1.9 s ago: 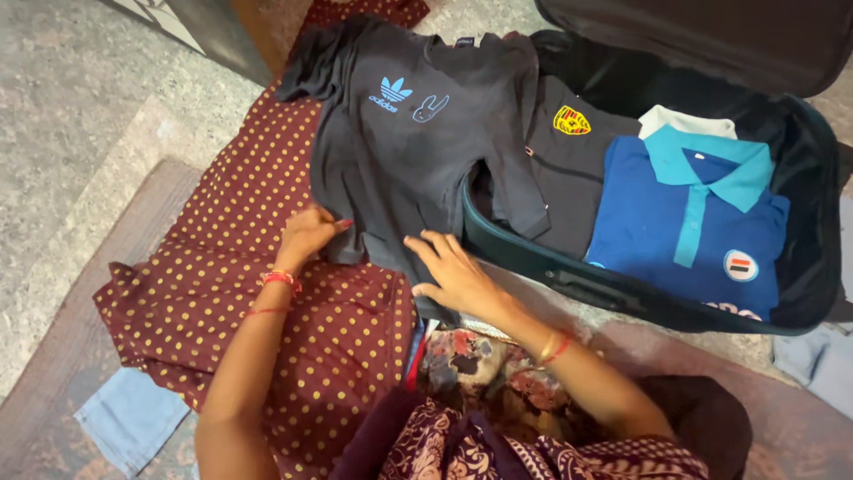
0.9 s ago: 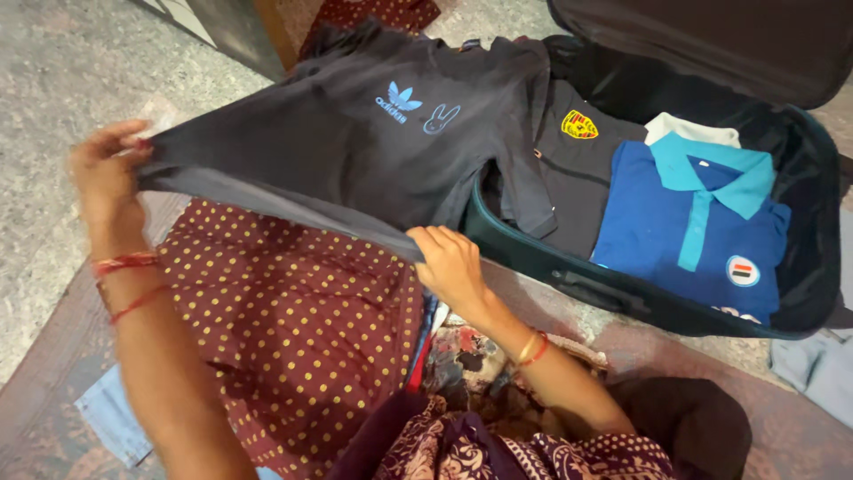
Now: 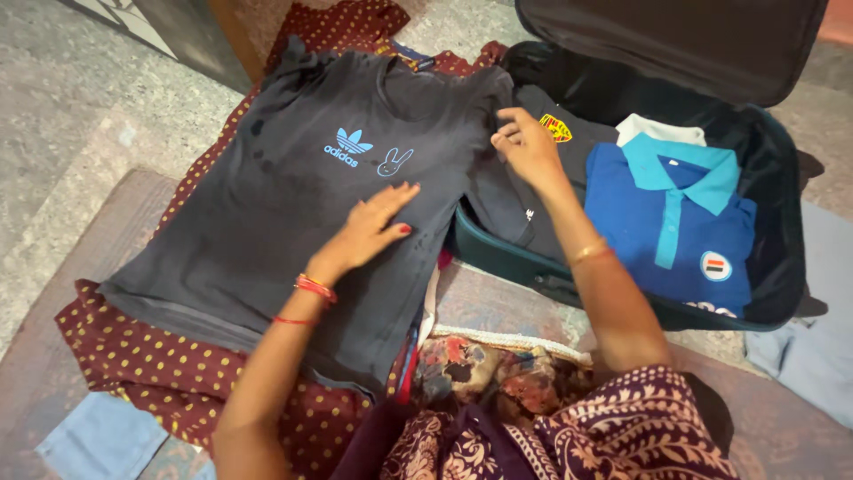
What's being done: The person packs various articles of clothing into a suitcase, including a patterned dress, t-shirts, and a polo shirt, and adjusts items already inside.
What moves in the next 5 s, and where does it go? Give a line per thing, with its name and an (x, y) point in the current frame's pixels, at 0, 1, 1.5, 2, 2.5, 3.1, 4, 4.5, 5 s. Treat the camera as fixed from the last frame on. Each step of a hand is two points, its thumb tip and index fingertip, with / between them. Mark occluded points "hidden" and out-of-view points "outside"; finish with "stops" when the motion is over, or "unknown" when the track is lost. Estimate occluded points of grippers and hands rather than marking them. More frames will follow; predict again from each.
left hand: (409, 230)/(413, 189) (429, 277)/(431, 229) (429, 278)/(430, 239) (409, 215)/(413, 197) (409, 198)/(436, 174) (506, 203)/(512, 158) (605, 198)/(574, 163) (632, 246)/(668, 247) (630, 265)/(649, 268)
right hand: (494, 138)/(498, 113) (434, 125)/(435, 107) (436, 150)/(434, 138) (540, 237)/(534, 206) (586, 263)/(587, 242) (585, 262)/(585, 242) (595, 255)/(595, 237) (725, 244)/(725, 235) (671, 249)/(697, 222)

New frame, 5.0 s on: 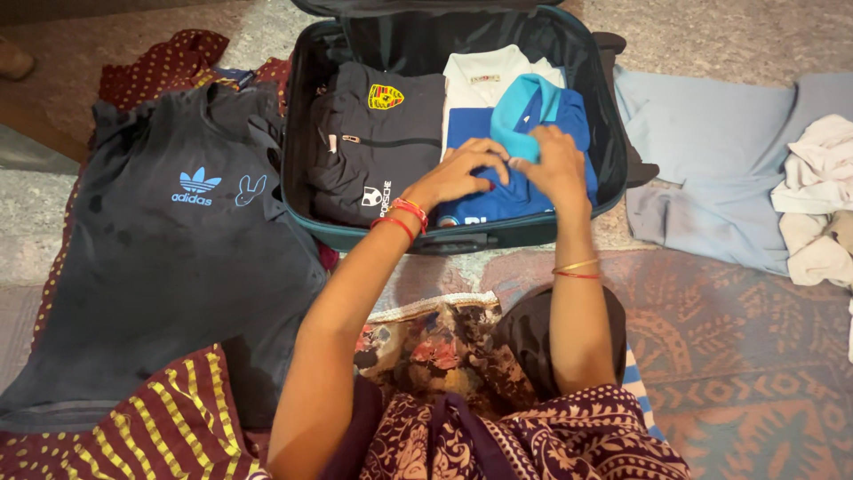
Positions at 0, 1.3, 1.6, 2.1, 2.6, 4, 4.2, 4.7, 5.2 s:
blue BharatPe polo shirt: (517, 167) (518, 163) (510, 162) (502, 158) (520, 158) (448, 58) (436, 44) (439, 55) (442, 55)
left hand: (486, 193)/(500, 190) (492, 153)/(499, 128) (481, 139)/(505, 136) (445, 113)/(455, 100) (403, 117)/(403, 108) outside (341, 66)/(316, 34) (371, 123)/(366, 125) (378, 106)/(381, 97)
right hand: (516, 165)/(525, 134) (579, 106)/(574, 102) (582, 152)/(560, 101) (566, 144)/(567, 128) (682, 111)/(689, 109) outside (556, 40)/outside (474, 148)/(471, 100) (476, 140)/(469, 120)

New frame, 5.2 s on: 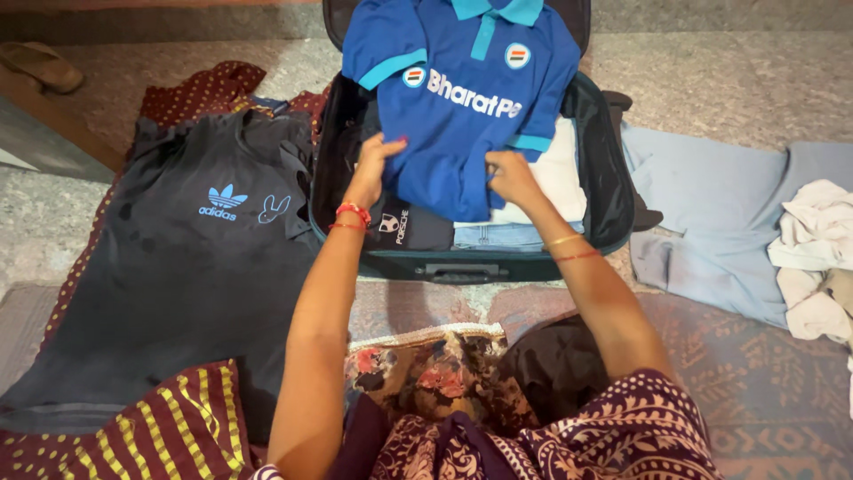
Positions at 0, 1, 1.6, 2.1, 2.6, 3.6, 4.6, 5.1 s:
blue BharatPe polo shirt: (462, 104) (484, 117) (479, 110) (485, 120) (483, 130) (485, 152) (485, 161) (484, 163)
left hand: (400, 144)/(403, 137) (449, 144)/(493, 151) (493, 199)/(434, 112) (470, 185)/(426, 119) (337, 136)/(347, 136) (389, 182)/(362, 137) (386, 179)/(382, 165) (379, 134)/(379, 120)
right hand: (489, 183)/(483, 164) (597, 157)/(575, 139) (489, 199)/(494, 146) (542, 171)/(538, 157) (701, 192)/(694, 178) (534, 204)/(542, 181) (518, 234)/(519, 221) (517, 228)/(521, 220)

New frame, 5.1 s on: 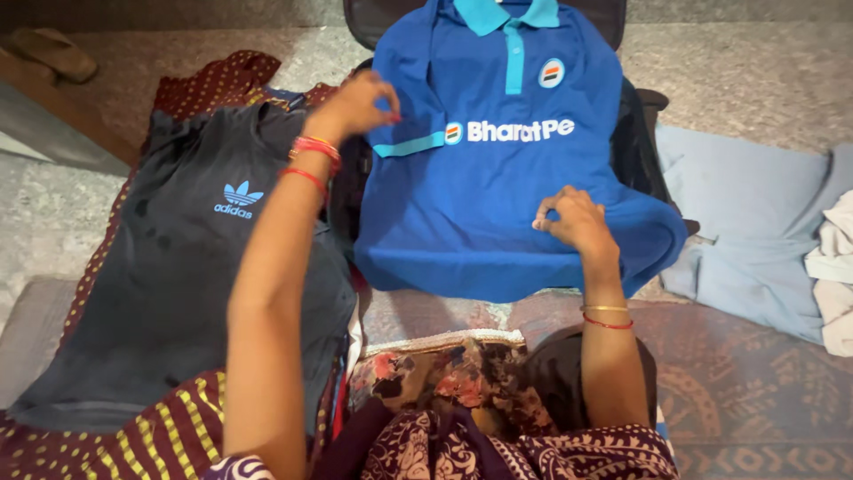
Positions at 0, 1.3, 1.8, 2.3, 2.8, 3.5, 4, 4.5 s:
blue BharatPe polo shirt: (504, 160) (499, 151) (491, 153) (480, 165) (475, 161) (478, 161) (477, 161) (477, 171)
left hand: (394, 127)/(395, 112) (386, 182)/(371, 160) (348, 200)/(349, 192) (394, 223)/(384, 203) (482, 277)/(492, 242) (478, 251)/(480, 247) (363, 183)/(348, 148) (324, 205)/(299, 199)
right hand: (536, 230)/(540, 222) (534, 212)/(540, 202) (527, 243)/(521, 217) (545, 208)/(547, 183) (568, 151)/(585, 130) (591, 153)/(609, 124) (575, 221)/(583, 190) (634, 234)/(646, 228)

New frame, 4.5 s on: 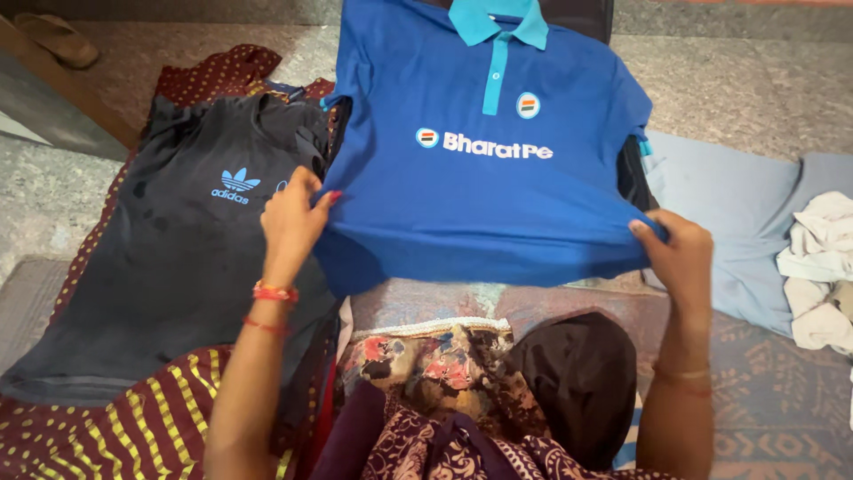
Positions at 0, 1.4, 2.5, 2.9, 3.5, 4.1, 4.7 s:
blue BharatPe polo shirt: (482, 163) (487, 185) (488, 195) stops
left hand: (331, 192)/(307, 186) (469, 127)/(478, 118) (483, 119)/(483, 109) (487, 131)/(478, 115) (467, 110)/(464, 102) (485, 142)/(491, 122) (487, 144)/(486, 125)
right hand: (630, 228)/(641, 222) (505, 86)/(502, 52) (497, 112)/(498, 106) (495, 117)/(494, 120) (513, 106)/(518, 96) (516, 105)/(521, 98) (490, 141)/(493, 126)

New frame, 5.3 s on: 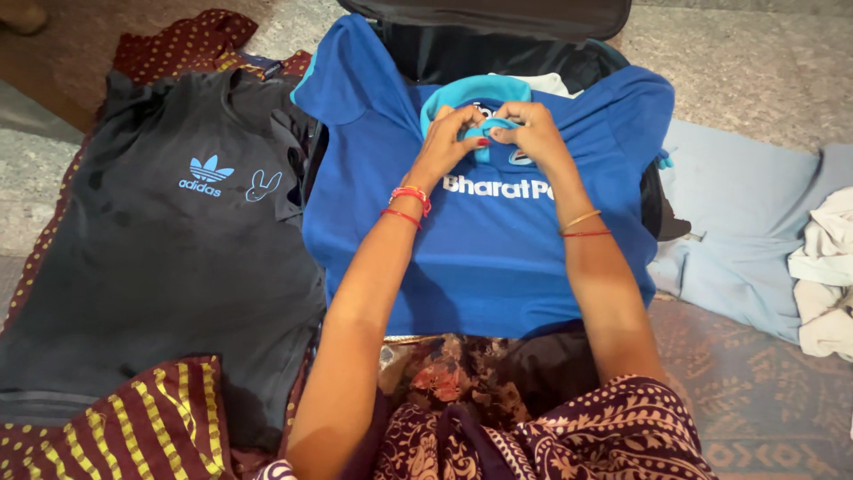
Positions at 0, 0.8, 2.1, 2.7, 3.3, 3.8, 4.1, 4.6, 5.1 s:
left hand: (485, 142)/(481, 124) (479, 141)/(473, 126) (475, 132)/(474, 122) (475, 133)/(469, 125) (479, 133)/(483, 119) (479, 129)/(480, 118) (447, 104)/(447, 104) (439, 145)/(439, 109) (449, 109)/(440, 76)
right hand: (490, 134)/(492, 127) (479, 137)/(484, 118) (479, 142)/(485, 120) (480, 142)/(491, 126) (490, 134)/(496, 121) (487, 136)/(492, 122) (510, 126)/(521, 110) (547, 106)/(556, 102) (556, 96)/(557, 95)

